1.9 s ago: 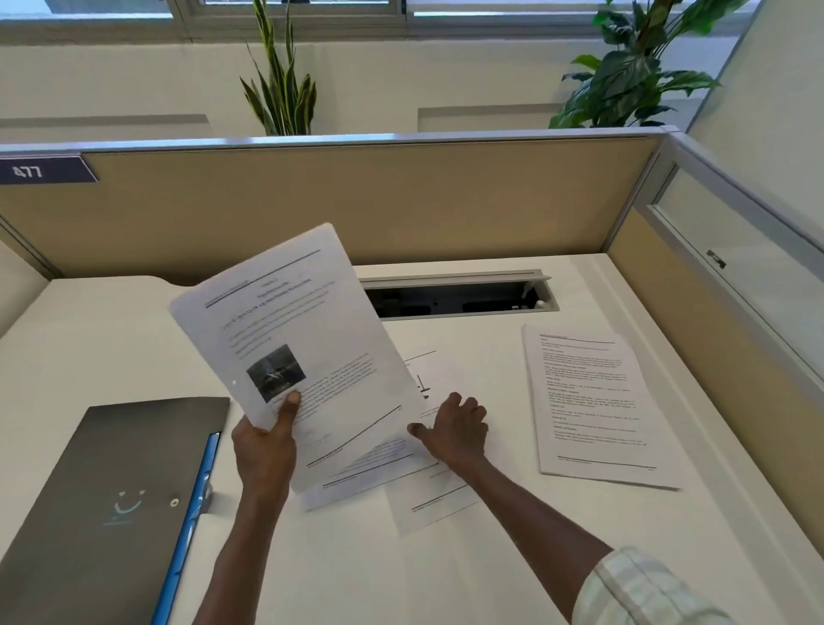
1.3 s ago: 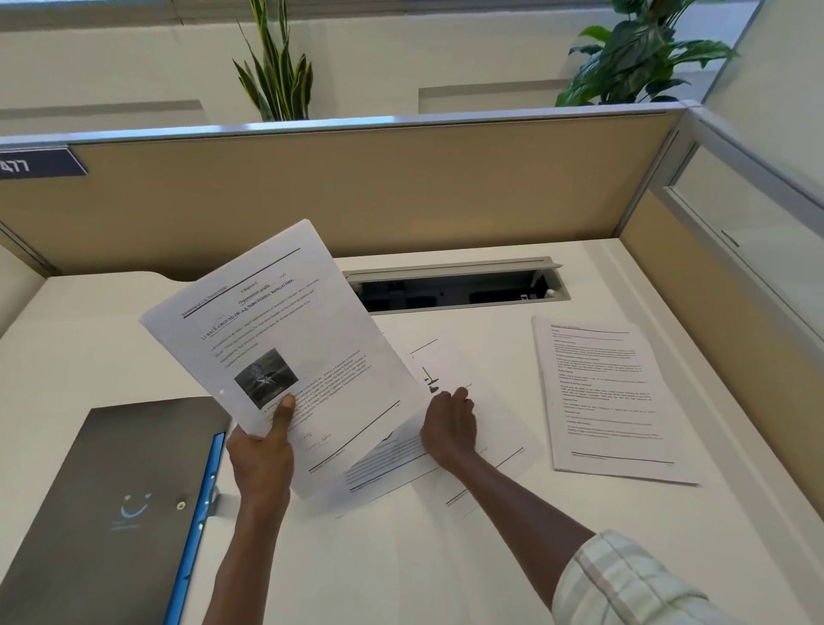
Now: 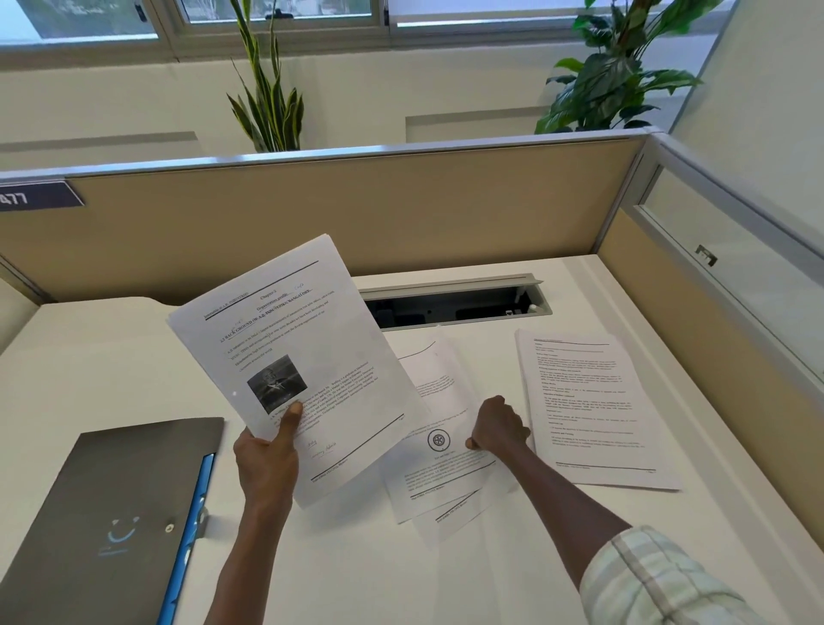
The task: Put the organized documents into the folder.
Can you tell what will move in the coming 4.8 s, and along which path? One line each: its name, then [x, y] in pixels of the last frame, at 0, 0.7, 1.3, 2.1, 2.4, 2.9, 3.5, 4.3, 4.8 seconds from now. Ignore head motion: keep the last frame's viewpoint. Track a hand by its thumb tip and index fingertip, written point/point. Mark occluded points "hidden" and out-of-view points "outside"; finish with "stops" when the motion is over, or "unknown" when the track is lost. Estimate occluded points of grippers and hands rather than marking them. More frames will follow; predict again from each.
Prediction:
printed sheets with dark photo: [296, 365] [280, 386] [287, 386] hidden hidden hidden hidden hidden hidden
printed sheets with portrait and round seal: [438, 432] [440, 376] [388, 367] [392, 349] [389, 397] [389, 403] [443, 367] [579, 393] [567, 401]
left hand: [298, 406]/[278, 403] [275, 417]/[264, 419] [329, 429]/[332, 422] [346, 375]/[343, 362] [362, 401]/[352, 393] [363, 410]/[356, 396] [426, 407]/[417, 392] [526, 418]/[527, 414] [527, 411]/[514, 411]
right hand: [470, 444]/[496, 417] [484, 389]/[493, 383] [439, 382]/[452, 359] [443, 364]/[451, 351] [427, 384]/[441, 366] [421, 398]/[431, 381] [509, 403]/[515, 385] [635, 430]/[653, 410] [609, 424]/[638, 416]

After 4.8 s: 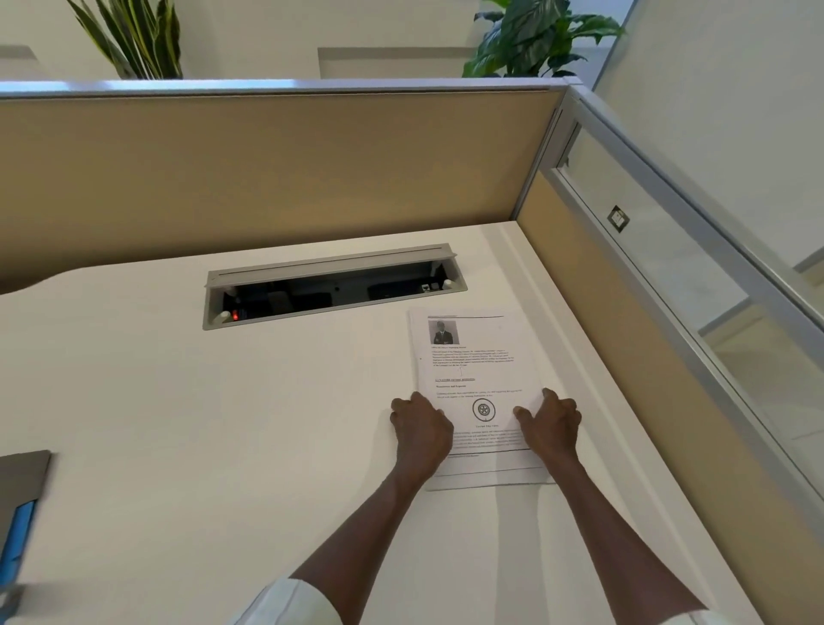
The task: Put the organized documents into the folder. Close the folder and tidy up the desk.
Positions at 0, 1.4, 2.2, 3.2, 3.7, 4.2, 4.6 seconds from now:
printed sheets with portrait and round seal: [476, 389] [339, 346] [342, 390] [394, 459] [399, 456] stops
left hand: [432, 407]/[421, 406] [270, 394]/[265, 364] [292, 408]/[274, 387] [330, 485]/[343, 488] [327, 490]/[330, 476] [161, 536]/[158, 509] outside
right hand: [518, 410]/[547, 398] [390, 371]/[400, 358] [384, 400]/[397, 378] [456, 465]/[454, 440] [465, 460]/[474, 430] [474, 449]/[488, 435] [442, 449]/[458, 428]

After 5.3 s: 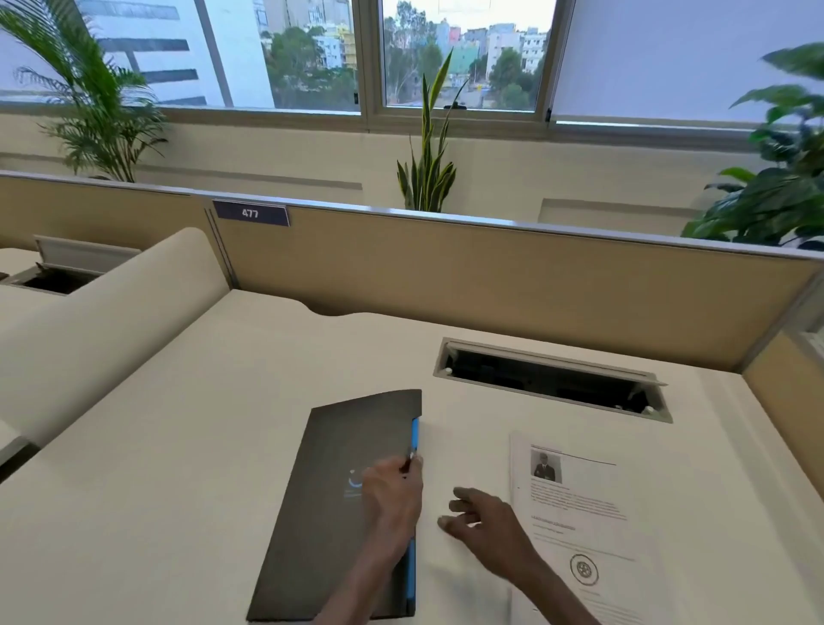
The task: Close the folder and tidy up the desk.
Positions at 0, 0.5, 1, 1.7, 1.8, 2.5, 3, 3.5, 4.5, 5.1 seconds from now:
printed sheets with portrait and round seal: [579, 535] [579, 535] [579, 535] [579, 535] [579, 535] [579, 535] [579, 541] [578, 502] [479, 436] [447, 438]
dark gray folder with blue dividers: [345, 500] [385, 500] [390, 483] [406, 480] [407, 478] [404, 478] [402, 478] [404, 475] [398, 469] [409, 477]
left hand: [414, 453]/[418, 485] [459, 437]/[442, 425] [443, 454]/[397, 418] [434, 433]/[440, 434] [438, 434]/[441, 429] [437, 435]/[434, 424] [434, 433]/[432, 422] [430, 427]/[427, 417] [423, 415]/[422, 407] [421, 408]/[420, 401]
right hand: [440, 523]/[450, 494] [452, 448]/[437, 457] [458, 456]/[449, 456] [503, 471]/[490, 480] [520, 461]/[508, 476] [600, 546]/[661, 561] [607, 538]/[644, 555] [628, 517]/[622, 501] [515, 427]/[514, 420] [469, 425]/[478, 414]

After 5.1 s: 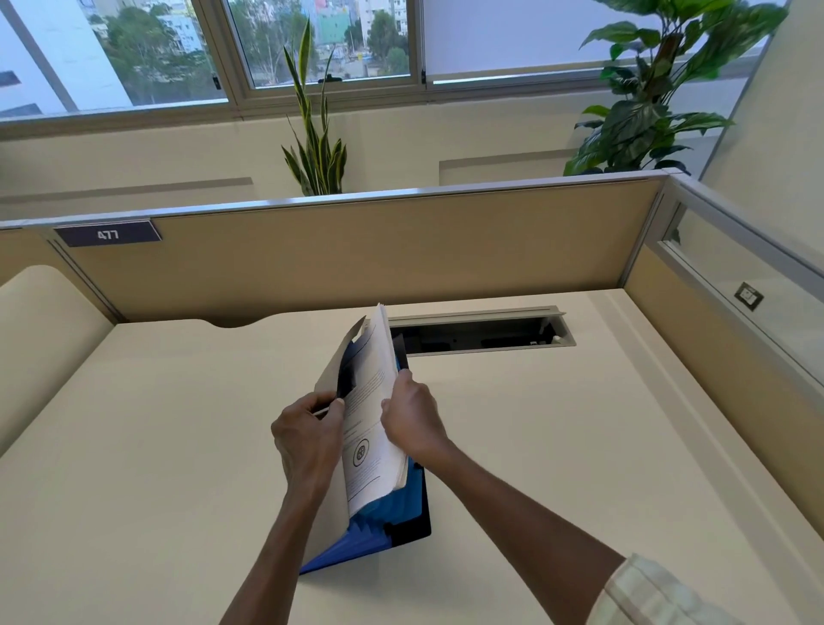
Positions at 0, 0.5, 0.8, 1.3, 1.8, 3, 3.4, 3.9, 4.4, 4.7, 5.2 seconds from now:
printed sheets with portrait and round seal: [369, 419] [365, 433] [386, 434] hidden hidden hidden hidden hidden hidden hidden hidden
dark gray folder with blue dividers: [354, 464] [364, 459] [375, 457] [388, 474] [399, 471] [399, 472] [399, 471] [397, 472] [361, 457] [309, 412] [294, 377]
left hand: [338, 398]/[336, 391] [342, 397]/[341, 391] [363, 403]/[362, 395] [443, 442]/[434, 435] [434, 494]/[415, 459] [433, 490]/[414, 456] [423, 495]/[411, 458] [360, 516]/[328, 484] [319, 502]/[305, 485] [268, 458]/[249, 443] [256, 402]/[239, 391]
right hand: [389, 400]/[397, 387] [366, 408]/[382, 409] [446, 414]/[448, 399] [480, 439]/[474, 434] [465, 442]/[465, 449] [450, 484]/[457, 486] [459, 476]/[449, 460] [442, 518]/[470, 495] [423, 490]/[432, 479] [371, 438]/[375, 432] [347, 401]/[349, 394]

